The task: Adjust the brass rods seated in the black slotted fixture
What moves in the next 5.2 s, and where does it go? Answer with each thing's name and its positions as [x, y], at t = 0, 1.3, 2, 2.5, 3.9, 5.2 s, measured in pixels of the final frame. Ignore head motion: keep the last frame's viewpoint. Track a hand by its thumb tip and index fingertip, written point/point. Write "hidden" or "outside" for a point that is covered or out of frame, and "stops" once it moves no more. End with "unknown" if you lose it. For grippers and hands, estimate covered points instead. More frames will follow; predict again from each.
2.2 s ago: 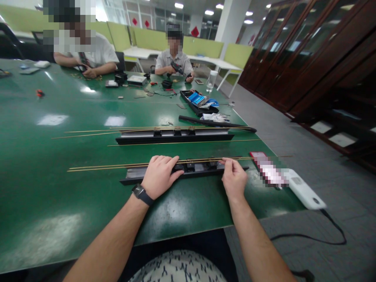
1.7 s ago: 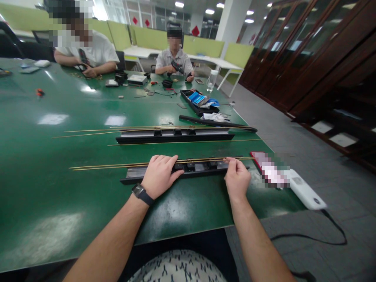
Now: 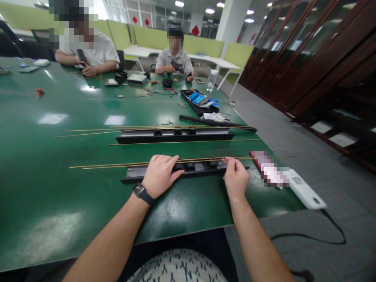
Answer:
thin brass rod: [186, 161] [190, 162] [191, 160] [194, 161] [199, 161] [202, 160]

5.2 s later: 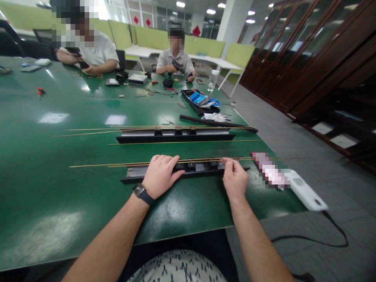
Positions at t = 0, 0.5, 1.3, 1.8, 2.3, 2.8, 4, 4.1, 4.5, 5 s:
thin brass rod: [203, 161] [206, 160] [210, 161] [212, 160] [213, 160] [216, 160] [219, 160] [221, 160] [223, 159] [225, 160]

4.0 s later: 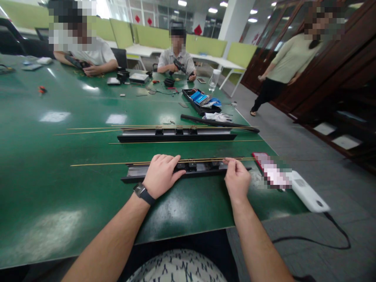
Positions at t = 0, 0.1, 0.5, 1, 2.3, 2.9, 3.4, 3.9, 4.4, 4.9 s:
thin brass rod: [220, 160] [222, 160] [224, 160] [226, 160] [230, 160] [235, 159] [236, 159] [237, 159] [240, 159] [241, 160]

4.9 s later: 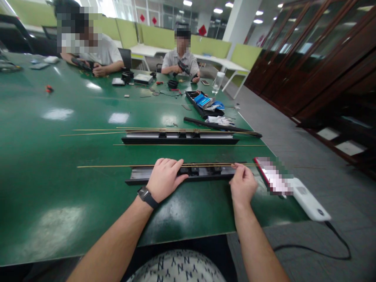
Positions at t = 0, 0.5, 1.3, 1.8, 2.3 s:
right hand: [242, 165]/[235, 164] [240, 165]/[233, 164] [237, 165]/[230, 164] [235, 165]/[229, 163] [229, 166]/[223, 163]

